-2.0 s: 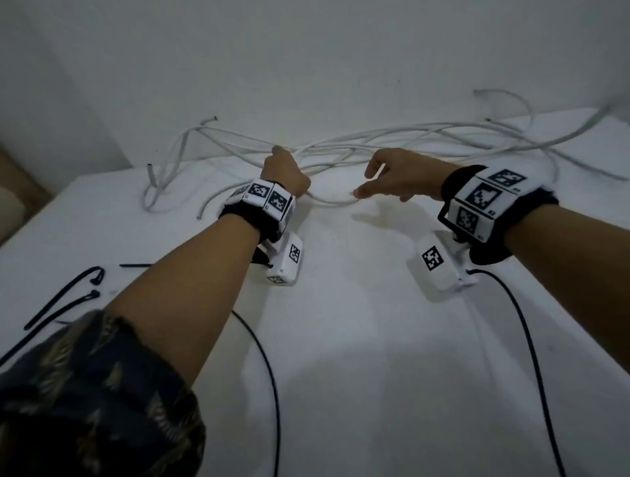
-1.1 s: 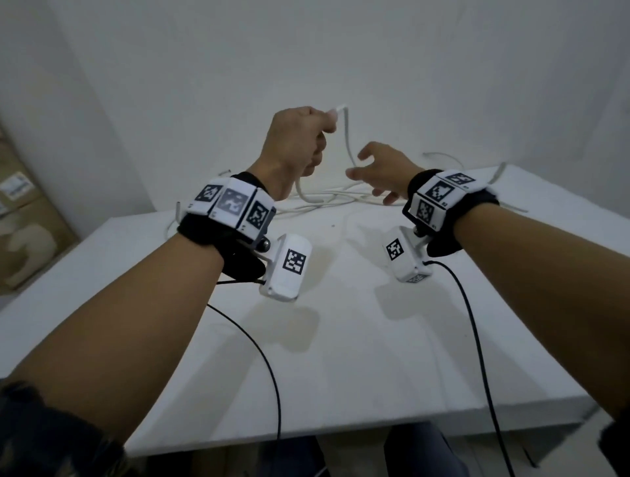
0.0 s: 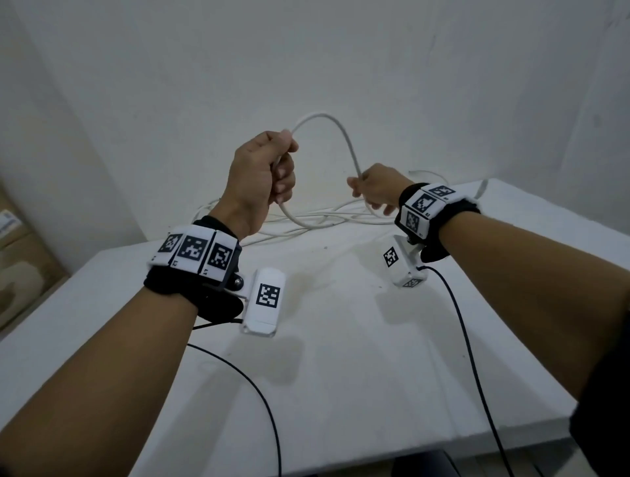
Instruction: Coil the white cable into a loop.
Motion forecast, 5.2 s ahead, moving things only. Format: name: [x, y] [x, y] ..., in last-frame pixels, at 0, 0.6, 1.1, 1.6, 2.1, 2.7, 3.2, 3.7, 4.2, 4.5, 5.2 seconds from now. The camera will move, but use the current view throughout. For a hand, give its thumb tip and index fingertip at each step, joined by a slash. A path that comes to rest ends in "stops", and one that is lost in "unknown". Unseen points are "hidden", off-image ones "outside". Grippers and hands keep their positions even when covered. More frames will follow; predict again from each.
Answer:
white cable: [330, 117] [324, 139] [338, 207] [337, 227] [332, 225] [332, 244] [328, 228] [336, 226] [327, 226] [327, 225] [316, 227]
left hand: [286, 134]/[290, 153] [291, 177]/[305, 190] [306, 216]/[303, 203] [309, 226]/[323, 219] [314, 200]/[327, 215] [324, 222]/[313, 221] [320, 198]/[311, 205] [322, 197]/[325, 210] [316, 179]/[320, 197] [309, 186]/[322, 200] [293, 178]/[300, 195]
right hand: [351, 178]/[357, 197] [362, 114]/[355, 108] [350, 169]/[351, 148] [361, 199]/[345, 197] [360, 195]/[359, 196] [345, 208]/[339, 212] [339, 196]/[332, 201] [343, 191]/[329, 194] [338, 186]/[325, 189] [341, 185]/[327, 191] [331, 192]/[326, 199]

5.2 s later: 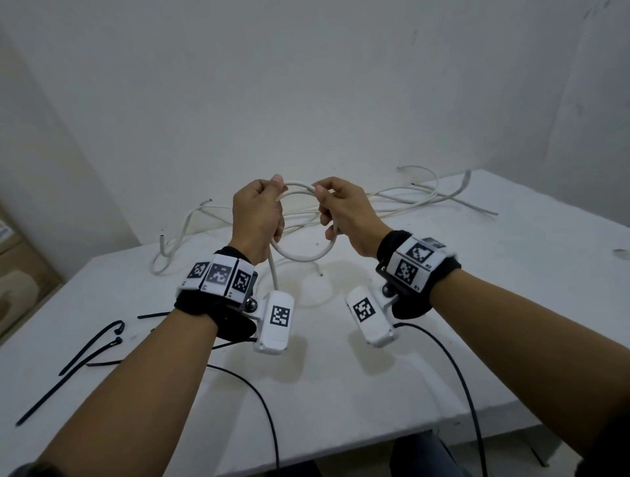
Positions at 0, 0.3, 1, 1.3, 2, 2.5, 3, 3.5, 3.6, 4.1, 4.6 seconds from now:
white cable: [303, 222] [308, 223] [299, 212] [294, 209] [282, 226] [291, 212] [293, 215] [284, 183] [281, 182] [281, 188] [287, 209]
left hand: [278, 175]/[286, 192] [281, 180]/[296, 195] [268, 180]/[281, 190] [259, 181]/[279, 190] [269, 186]/[278, 205] [257, 176]/[267, 200] [280, 176]/[284, 197] [252, 158]/[261, 174] [251, 162]/[257, 174] [249, 165]/[257, 168] [268, 155]/[283, 166]
right hand: [317, 188]/[312, 195] [320, 185]/[316, 192] [306, 190]/[306, 210] [313, 204]/[305, 213] [299, 207]/[303, 189] [315, 199]/[321, 210] [310, 188]/[309, 198] [323, 169]/[314, 172] [318, 169]/[311, 172] [316, 165]/[308, 170] [294, 163]/[294, 183]

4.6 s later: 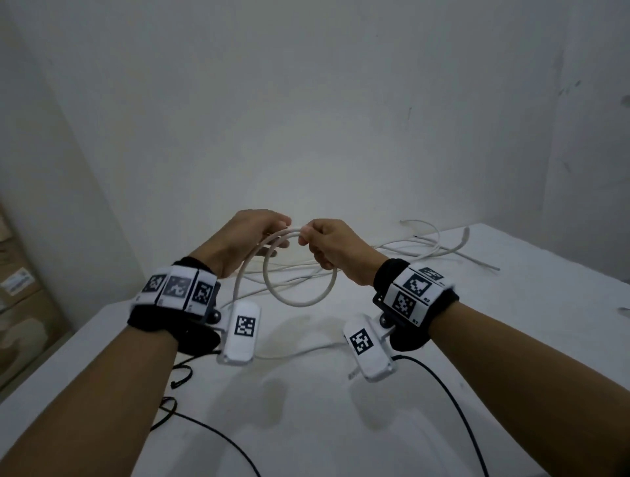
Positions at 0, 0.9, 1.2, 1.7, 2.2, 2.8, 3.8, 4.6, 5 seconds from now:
white cable: [297, 268] [260, 215] [255, 236] [271, 265] [278, 272] [283, 277] [288, 268] [283, 264] [288, 269]
left hand: [281, 220]/[294, 229] [224, 188]/[240, 199] [218, 211]/[232, 220] [231, 237]/[245, 247] [254, 237]/[264, 251] [261, 237]/[273, 254] [261, 243]/[269, 255] [238, 244]/[255, 257] [241, 250]/[259, 263]
right hand: [304, 226]/[304, 245] [258, 266]/[243, 310] [305, 269]/[291, 260] [316, 238]/[311, 244] [304, 240]/[291, 237] [300, 238]/[293, 243] [307, 229]/[298, 239] [304, 235]/[287, 241] [321, 222]/[293, 243]

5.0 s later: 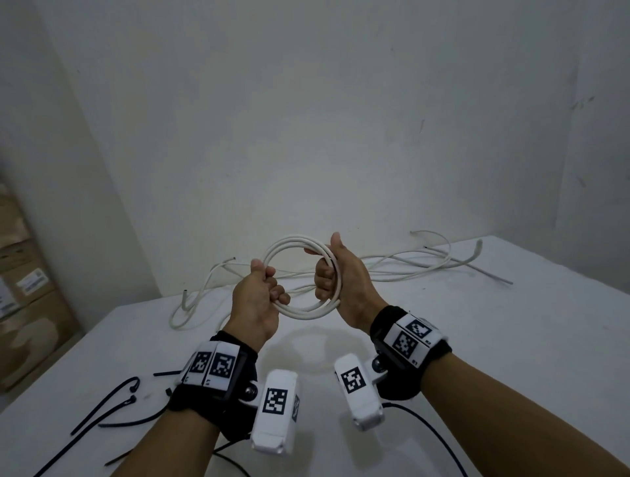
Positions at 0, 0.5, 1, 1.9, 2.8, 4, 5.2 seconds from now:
white cable: [301, 277] [309, 286] [312, 307] [283, 287] [287, 292] [291, 315] [290, 340]
left hand: [255, 258]/[272, 270] [273, 269]/[295, 278] [291, 270]/[295, 283] [254, 258]/[262, 269] [264, 280]/[271, 287] [273, 294]/[280, 301] [284, 306]/[287, 315]
right hand: [335, 231]/[307, 251] [325, 243]/[317, 260] [321, 238]/[315, 267] [321, 294]/[319, 295] [322, 267]/[310, 276] [310, 276]/[302, 288] [284, 293]/[289, 315]

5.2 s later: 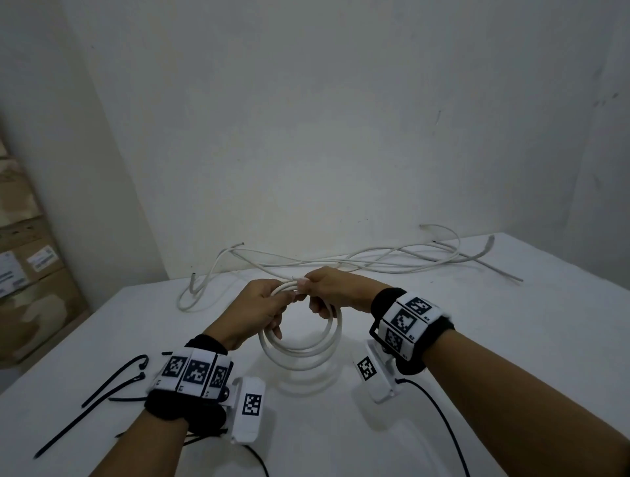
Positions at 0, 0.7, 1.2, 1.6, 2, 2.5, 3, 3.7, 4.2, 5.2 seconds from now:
white cable: [300, 325] [297, 326] [300, 324] [302, 312] [302, 317] [298, 317] [301, 316] [304, 321] [313, 332] [292, 305]
left hand: [295, 291]/[298, 300] [291, 290]/[291, 281] [289, 295]/[288, 299] [286, 292]/[295, 290] [288, 297]/[293, 311] [287, 292]/[293, 302] [288, 293]/[297, 300] [278, 283]/[289, 303] [292, 287]/[291, 303] [266, 275]/[269, 290]
right hand: [295, 278]/[300, 300] [296, 288]/[300, 300] [306, 275]/[302, 297] [307, 268]/[323, 285] [306, 268]/[304, 285] [303, 270]/[306, 288] [301, 278]/[309, 288] [298, 276]/[306, 297] [299, 270]/[309, 286] [322, 276]/[314, 281]

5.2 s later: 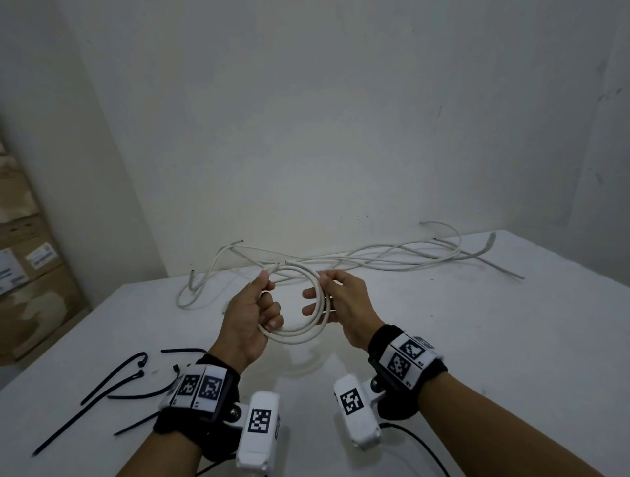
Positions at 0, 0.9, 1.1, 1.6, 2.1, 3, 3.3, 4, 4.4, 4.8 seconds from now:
white cable: [291, 303] [299, 310] [307, 314] [307, 316] [311, 323] [306, 320] [306, 327] [305, 315] [303, 316] [307, 333]
left hand: [265, 272]/[268, 288] [278, 276]/[277, 291] [287, 286]/[285, 262] [285, 281]/[289, 259] [288, 288]/[295, 270] [268, 278]/[291, 281] [279, 281]/[299, 279] [283, 280]/[285, 267] [284, 286]/[286, 270] [297, 297]/[283, 252]
right hand: [322, 274]/[313, 278] [315, 273]/[309, 269] [317, 271]/[307, 265] [317, 273]/[306, 269] [312, 280]/[301, 277] [310, 276]/[299, 278] [302, 284]/[293, 285] [303, 279]/[309, 269] [315, 275]/[311, 277] [294, 281]/[292, 289]

